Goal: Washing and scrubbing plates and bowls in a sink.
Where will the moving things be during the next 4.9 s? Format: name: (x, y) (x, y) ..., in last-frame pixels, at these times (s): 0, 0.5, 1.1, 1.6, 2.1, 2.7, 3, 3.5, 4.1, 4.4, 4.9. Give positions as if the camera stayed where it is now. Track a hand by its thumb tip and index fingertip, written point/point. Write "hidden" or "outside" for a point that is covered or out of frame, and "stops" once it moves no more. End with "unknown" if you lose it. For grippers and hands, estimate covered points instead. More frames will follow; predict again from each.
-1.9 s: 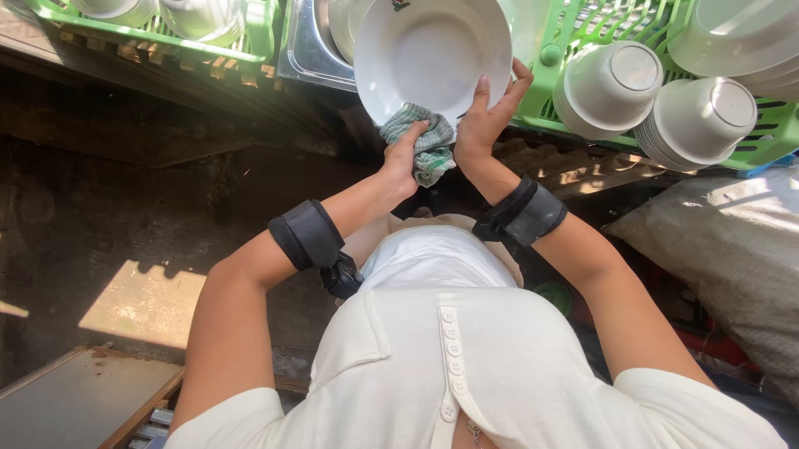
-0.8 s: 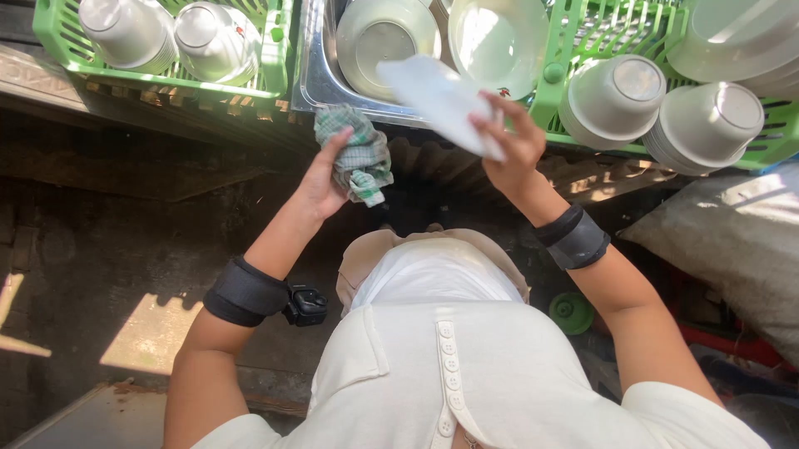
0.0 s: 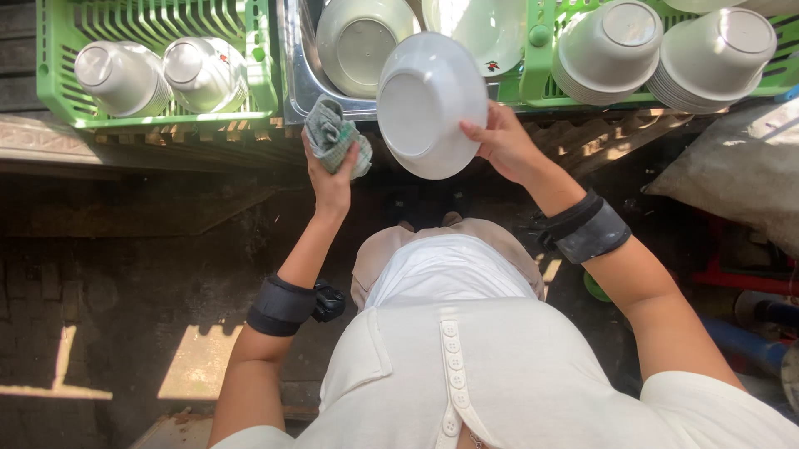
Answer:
white deep plate with rooster print: (432, 106) (451, 117) (471, 106) (459, 125) (430, 90) (434, 81) (413, 82) (405, 90) (445, 83) (514, 47) outside
green and white striped cloth: (335, 135) (420, 106) (460, 114) (432, 126) (452, 130) (434, 116) (372, 140) (322, 102) (293, 95) stops
left hand: (359, 145)/(324, 117) (415, 76)/(399, 53) (464, 98)/(454, 60) (440, 98)/(431, 76) (464, 112)/(448, 82) (451, 115)/(429, 74) (361, 91)/(388, 77) (331, 90)/(303, 58) (375, 84)/(366, 42) (455, 30)/outside outside
right hand: (460, 123)/(450, 106) (467, 139)/(457, 117) (487, 143)/(475, 122) (466, 151)/(462, 132) (477, 157)/(471, 126) (457, 120)/(451, 103) (442, 126)/(437, 108) (457, 136)/(422, 134) (487, 146)/(461, 131) (552, 118)/(532, 103) (683, 35)/(696, 1)

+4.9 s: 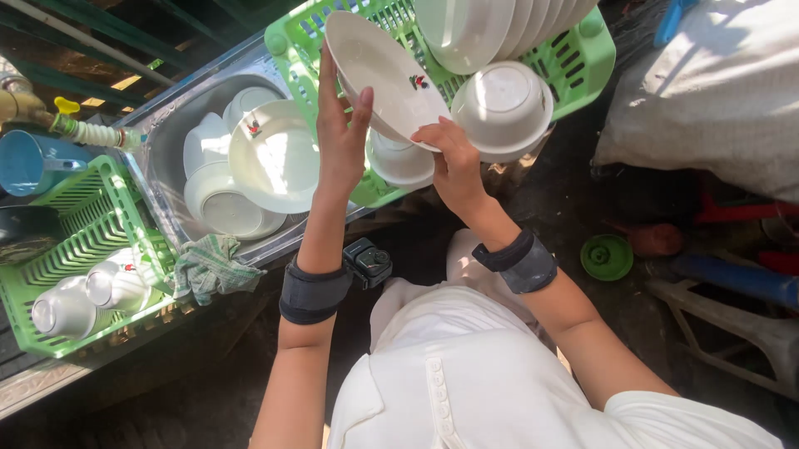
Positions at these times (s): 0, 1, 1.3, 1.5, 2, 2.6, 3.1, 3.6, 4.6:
white deep plate with rooster print: (387, 82) outside (475, 14) (473, 16) (440, 72) stops
green and white striped cloth: (212, 266) (212, 266) (212, 266) (212, 266) (212, 266) (212, 266) (242, 250) (261, 243) (293, 191)
white deep plate with rooster print: (277, 155) (277, 155) (277, 155) (277, 155) (277, 155) (275, 184) (236, 321) (269, 282) (294, 228)
left hand: (365, 88)/(325, 40) outside outside outside (285, 165)/(237, 156) (234, 218)/(224, 203) (197, 371)/(210, 356) (213, 315)/(228, 294) (226, 244)/(253, 235)
right hand: (439, 148)/(420, 135) outside (540, 10)/outside (537, 19)/outside (386, 146)/(378, 133) (305, 245)/(300, 233) (250, 282)/(202, 278) (226, 260)/(223, 243) (282, 222)/(275, 207)

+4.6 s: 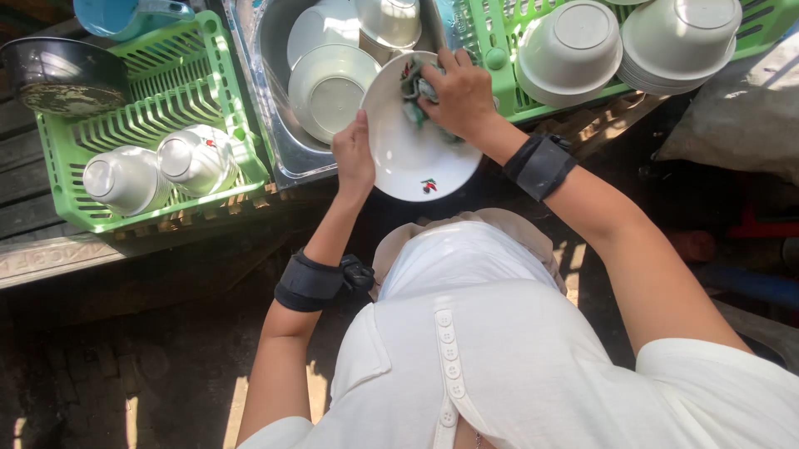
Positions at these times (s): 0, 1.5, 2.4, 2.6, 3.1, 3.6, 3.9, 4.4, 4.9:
green and white striped cloth: (419, 90) (361, 131) (419, 112) (422, 144) (399, 165) (427, 157) (435, 146) (415, 182) (397, 112)
white deep plate with rooster print: (421, 128) (399, 167) (378, 161) (372, 139) (340, 117) (359, 121) (365, 140) (367, 119) (387, 153)
left hand: (360, 114)/(378, 121) (360, 148)/(356, 151) (344, 144)/(344, 132) (317, 128)/(314, 119) (305, 156)/(283, 153) (344, 170)/(316, 163) (303, 139)/(318, 133) (342, 156)/(331, 147) (337, 177)/(358, 167)
right hand: (419, 112)/(422, 88) (382, 130)/(357, 118) (393, 134)/(404, 113) (398, 138)/(396, 125) (379, 149)/(373, 151) (402, 150)/(398, 144) (412, 153)/(411, 143) (396, 161)/(392, 165) (384, 127)/(400, 72)

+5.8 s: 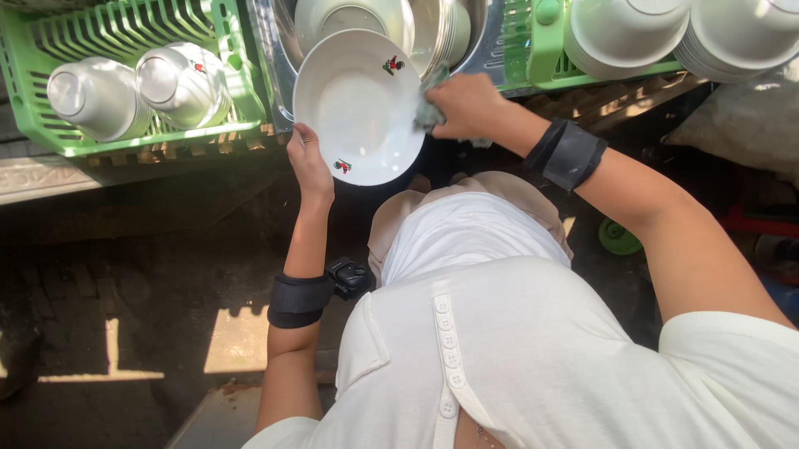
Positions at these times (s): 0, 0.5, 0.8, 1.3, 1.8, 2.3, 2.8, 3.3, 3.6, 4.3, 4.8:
green and white striped cloth: (433, 102) (469, 41) outside stops
white deep plate with rooster print: (360, 107) (373, 79) (426, 49) outside outside outside outside outside stops
white deep plate with rooster print: (353, 17) (353, 17) (353, 17) (353, 17) (353, 17) (353, 17) (353, 17) (353, 17) (353, 17) outside outside
left hand: (297, 123)/(321, 113) (290, 97)/(318, 84) (341, 54)/(364, 48) outside outside outside outside outside (398, 14)/outside outside outside
right hand: (437, 131)/(438, 101) (466, 71)/(502, 14) (483, 116)/(502, 18) outside outside outside outside outside (530, 11)/outside (475, 52)/(475, 27) (500, 4)/outside

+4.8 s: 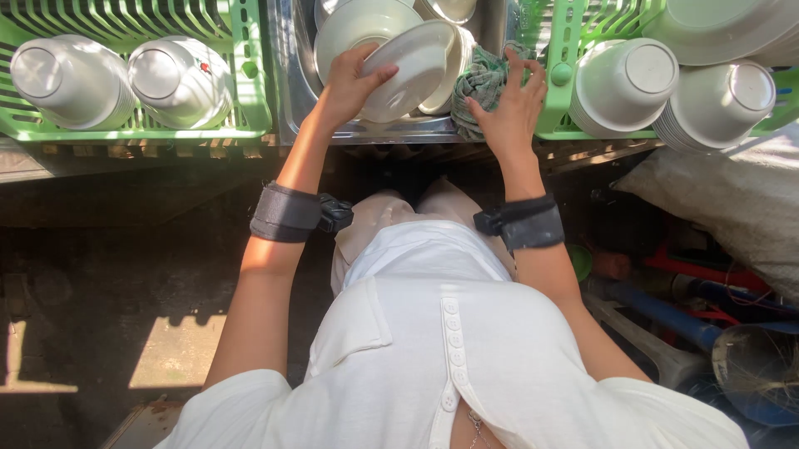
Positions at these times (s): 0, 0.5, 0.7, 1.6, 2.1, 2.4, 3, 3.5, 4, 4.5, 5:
green and white striped cloth: (484, 87) (395, 70) (418, 42) (418, 48) (391, 52) (434, 73) (438, 51) (432, 75) (376, 76) (396, 101) (403, 99)
white deep plate with rooster print: (407, 71) (392, 129) (403, 104) (405, 112) (404, 131) (379, 55) (387, 71) (377, 51) (398, 129) (346, 45) (414, 155)
left hand: (397, 70)/(393, 54) (378, 70)/(389, 58) (382, 87)/(398, 81) (394, 91)/(405, 103) (359, 60)/(381, 67) (314, 39)/(348, 33) (352, 45)/(377, 75) (309, 47)/(342, 29) (338, 84)/(365, 81) (291, 75)/(317, 55) (354, 111)/(373, 104)
right hand: (471, 97)/(505, 51) (395, 93)/(425, 33) (417, 26)/(415, 26) (420, 23)/(403, 41) (388, 82)/(387, 39) (420, 117)/(430, 57) (435, 27)/outside (430, 96)/(431, 36) (382, 88)/(381, 37) (381, 127)/(413, 59) (404, 92)/(405, 48)

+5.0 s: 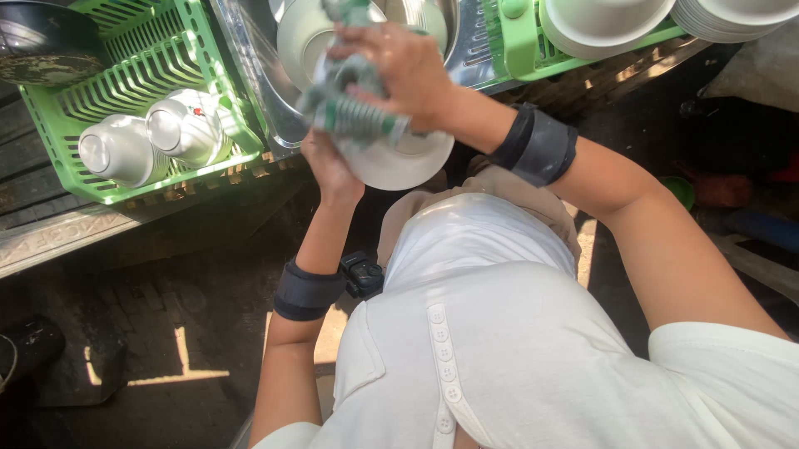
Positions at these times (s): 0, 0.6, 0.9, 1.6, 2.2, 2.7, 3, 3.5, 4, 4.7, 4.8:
green and white striped cloth: (350, 94) (361, 131) (427, 64) (439, 159) (404, 139) (427, 145) (387, 141) (351, 103) (389, 91) (441, 126) (433, 105)
white deep plate with rooster print: (397, 140) (403, 77) (367, 95) (404, 99) (389, 97) (387, 121) (424, 101) (434, 143) (341, 70) (345, 117) (338, 125)
left hand: (317, 119)/(339, 104) (336, 120)/(359, 115) (316, 123)/(349, 112) (357, 111)/(384, 94) (330, 124)/(348, 102) (335, 134)/(347, 108) (364, 118)/(388, 113) (391, 139)/(398, 113) (336, 130)/(306, 113) (306, 129)/(307, 103) (327, 145)/(316, 107)
right hand: (345, 88)/(330, 42) (359, 159)/(342, 99) (428, 54)/(411, 63) (469, 155)/(414, 152) (406, 150)/(399, 130) (434, 154)/(419, 138) (391, 155)/(373, 129) (387, 132)/(331, 91) (393, 91)/(388, 77) (448, 130)/(436, 111) (431, 115)/(428, 81)

